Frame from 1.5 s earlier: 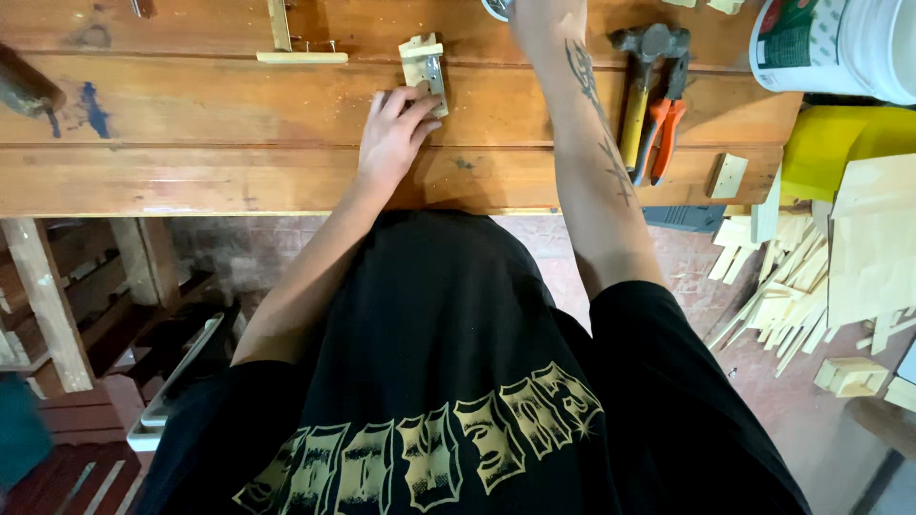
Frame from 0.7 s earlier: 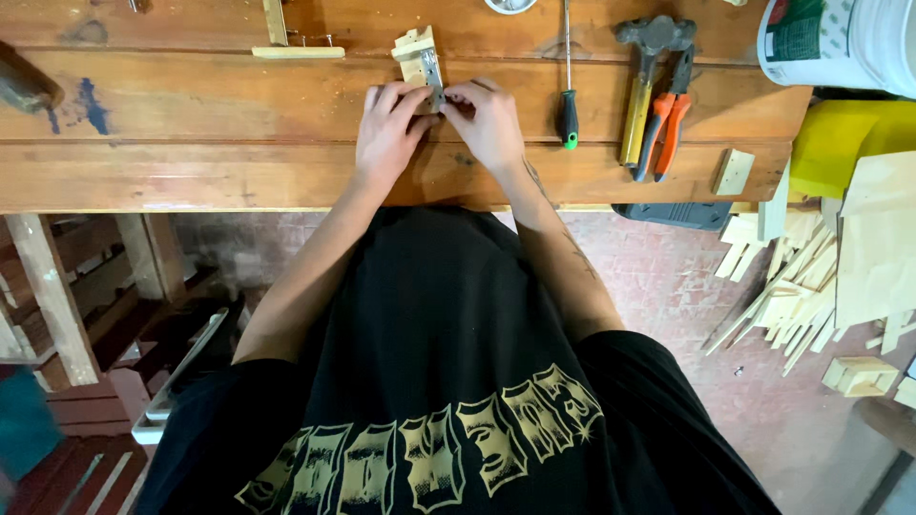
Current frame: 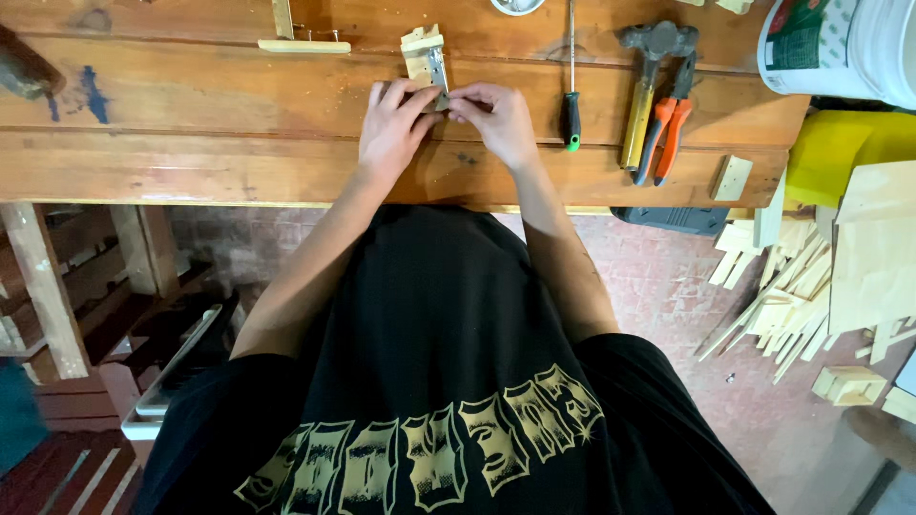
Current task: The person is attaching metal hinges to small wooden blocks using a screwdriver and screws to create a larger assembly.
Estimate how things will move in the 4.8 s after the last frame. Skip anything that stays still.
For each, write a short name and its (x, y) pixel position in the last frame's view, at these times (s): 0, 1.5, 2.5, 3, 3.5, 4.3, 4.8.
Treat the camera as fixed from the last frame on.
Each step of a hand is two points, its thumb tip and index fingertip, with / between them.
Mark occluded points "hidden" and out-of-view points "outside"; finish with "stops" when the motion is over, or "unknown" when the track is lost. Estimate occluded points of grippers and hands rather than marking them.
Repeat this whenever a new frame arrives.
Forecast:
green and black screwdriver: (572, 86) (572, 86) (501, 95) (495, 99) (486, 100) (467, 80) (464, 92)
left hand: (433, 112)/(438, 90) (445, 97)/(442, 95) stops
right hand: (450, 106)/(448, 100) (503, 92)/(528, 92) (502, 97)/(521, 78) (492, 100)/(513, 83) (481, 99)/(507, 79) (475, 88)/(484, 58) (451, 102)/(482, 83)

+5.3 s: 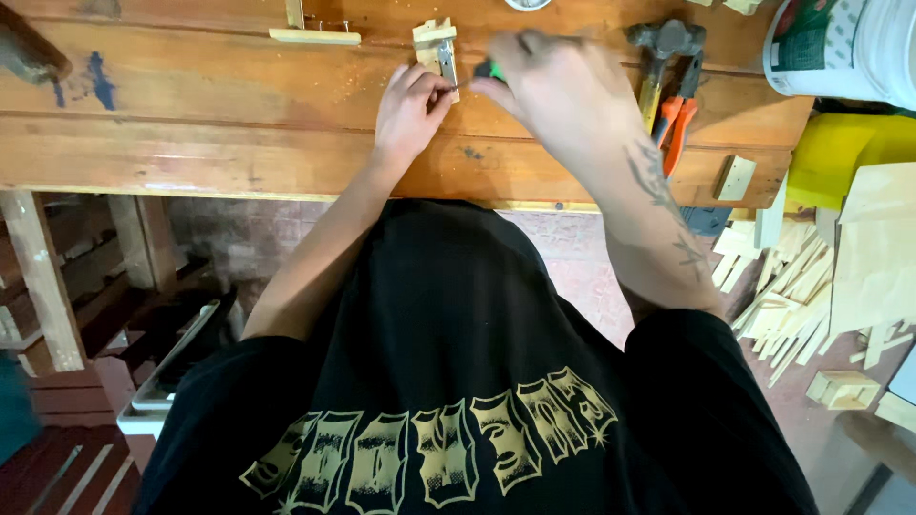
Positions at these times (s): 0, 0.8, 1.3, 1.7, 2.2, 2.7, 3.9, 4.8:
green and black screwdriver: (484, 72) hidden hidden (503, 46) (496, 59) (512, 65) (546, 76) (546, 76)
wooden block with hinge and crosspiece: (437, 59) (447, 56) (456, 47) (454, 59) (457, 52) (455, 54) (450, 59) (450, 64)
small screw: (455, 89) hidden hidden hidden hidden (474, 83) hidden hidden
left hand: (453, 90)/(448, 91) (448, 92)/(435, 97) (458, 91)/(453, 86) (462, 103)/(461, 90) (475, 92)/(472, 89) (475, 90)/(472, 91) (462, 104)/(459, 80) (463, 107)/(453, 92)
right hand: (480, 77)/(510, 65) (439, 71)/(483, 39) (515, 72)/(476, 58) (541, 61)/(499, 58) (524, 75)/(500, 66) (527, 55)/(554, 50) outside (483, 58)/(486, 59)

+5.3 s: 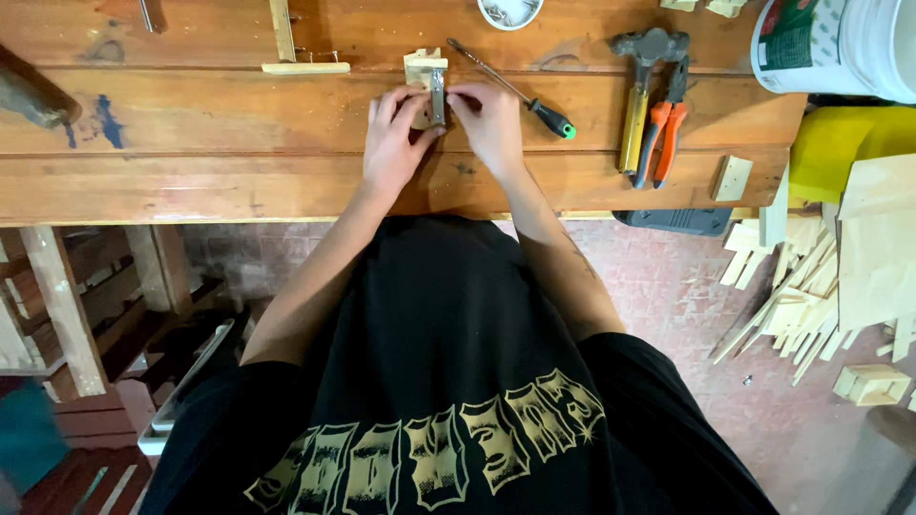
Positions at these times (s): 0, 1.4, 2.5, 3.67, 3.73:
green and black screwdriver: (518, 96) (518, 96) (521, 94) (456, 74) (458, 73)
left hand: (441, 128)/(429, 97) (442, 127)/(436, 109) (434, 93)/(434, 89) stops
right hand: (455, 97)/(446, 92) (444, 90)/(453, 87) (538, 130)/(536, 100) (466, 74)/(461, 43) (450, 77)/(487, 60)

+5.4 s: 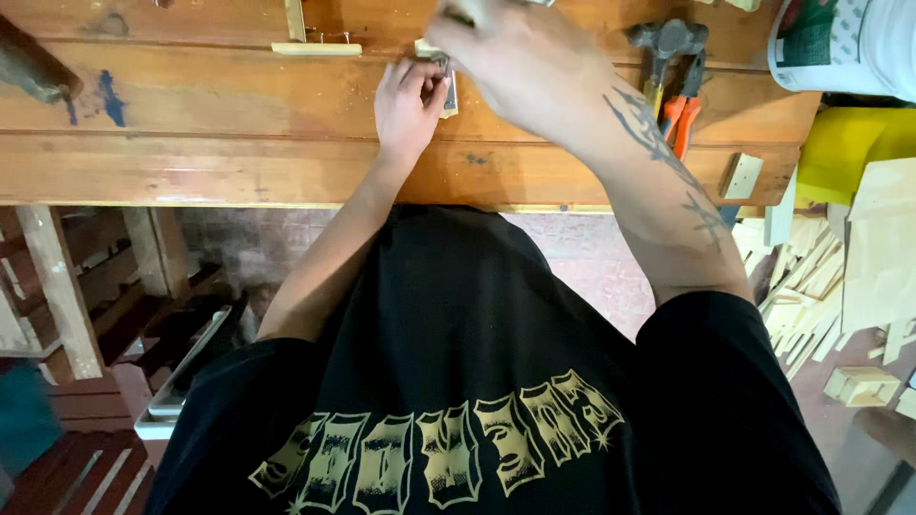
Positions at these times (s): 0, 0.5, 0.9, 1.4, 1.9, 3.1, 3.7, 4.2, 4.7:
green and black screwdriver: (455, 23) (447, 34) (524, 71) (576, 96) hidden (507, 57) stops
left hand: (444, 80)/(439, 80) (444, 83)/(434, 86) (446, 80)/(442, 80) (442, 94)/(437, 76) (445, 115)/(419, 75) outside unknown
right hand: (491, 51)/(462, 51) (471, 58)/(456, 53) unknown

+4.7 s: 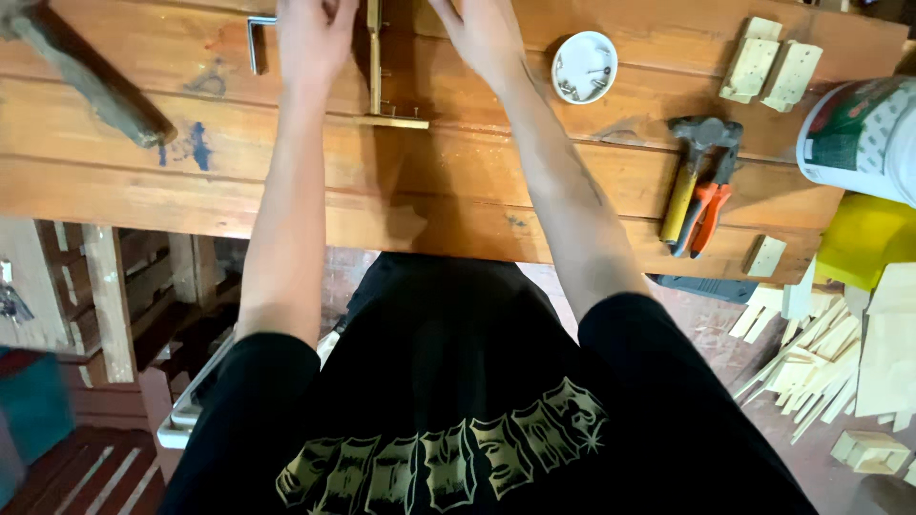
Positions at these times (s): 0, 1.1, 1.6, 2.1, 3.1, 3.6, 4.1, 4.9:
flat wooden block with drilled holes: hidden (519, 149) (483, 167) (489, 157) stops
small metal hinge: hidden hidden hidden (270, 15) (263, 37) (260, 41) (476, 168) (486, 162)
L-shaped pair of metal hinges: (253, 31) (253, 31) (253, 31) (253, 31) (241, 38) (233, 41) (247, 48) (247, 48)
left hand: outside/(335, 17) (497, 169)/(496, 147) (424, 181)/(422, 173) (282, 93)/(240, 61) (246, 77)/(236, 93) (242, 87)/(238, 83) (456, 177)/(460, 161) (474, 172)/(471, 155)

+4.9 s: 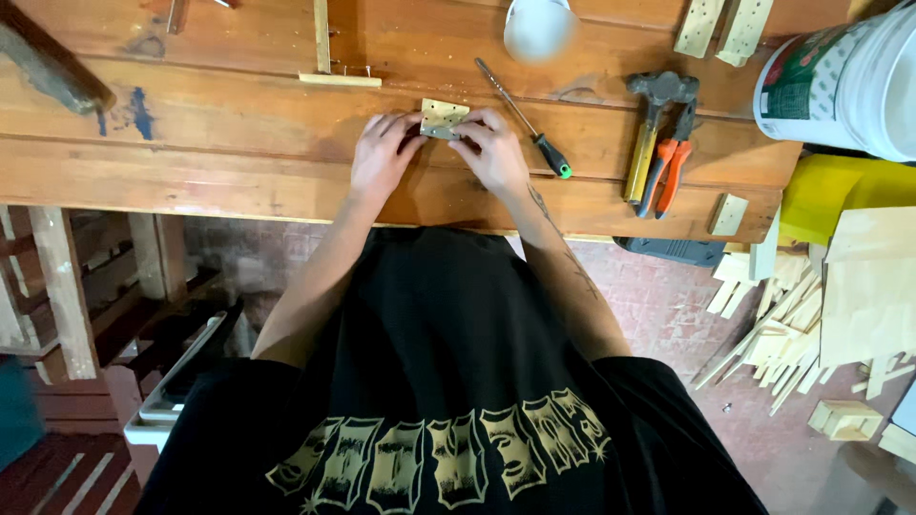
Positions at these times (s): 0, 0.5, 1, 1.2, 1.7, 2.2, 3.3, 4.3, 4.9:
green and black screwdriver: (527, 123) (527, 123) (527, 123) (527, 123) (527, 123) (527, 123) (527, 123) (527, 123) (548, 118)
left hand: (429, 141)/(424, 123) (429, 139)/(424, 117) (447, 161)/(439, 142) (444, 155)/(443, 136) (428, 146)/(442, 135) (430, 144)/(442, 133) (430, 140)/(443, 133) (448, 141)/(451, 130) (446, 132)/(448, 127)
right hand: (449, 143)/(455, 134) (448, 141)/(454, 130) (451, 140)/(454, 129) (452, 141)/(454, 130) (547, 42)/(536, 40) (537, 33)/(542, 32) (468, 133)/(461, 127) (461, 135)/(464, 135) (560, 144)/(581, 131)

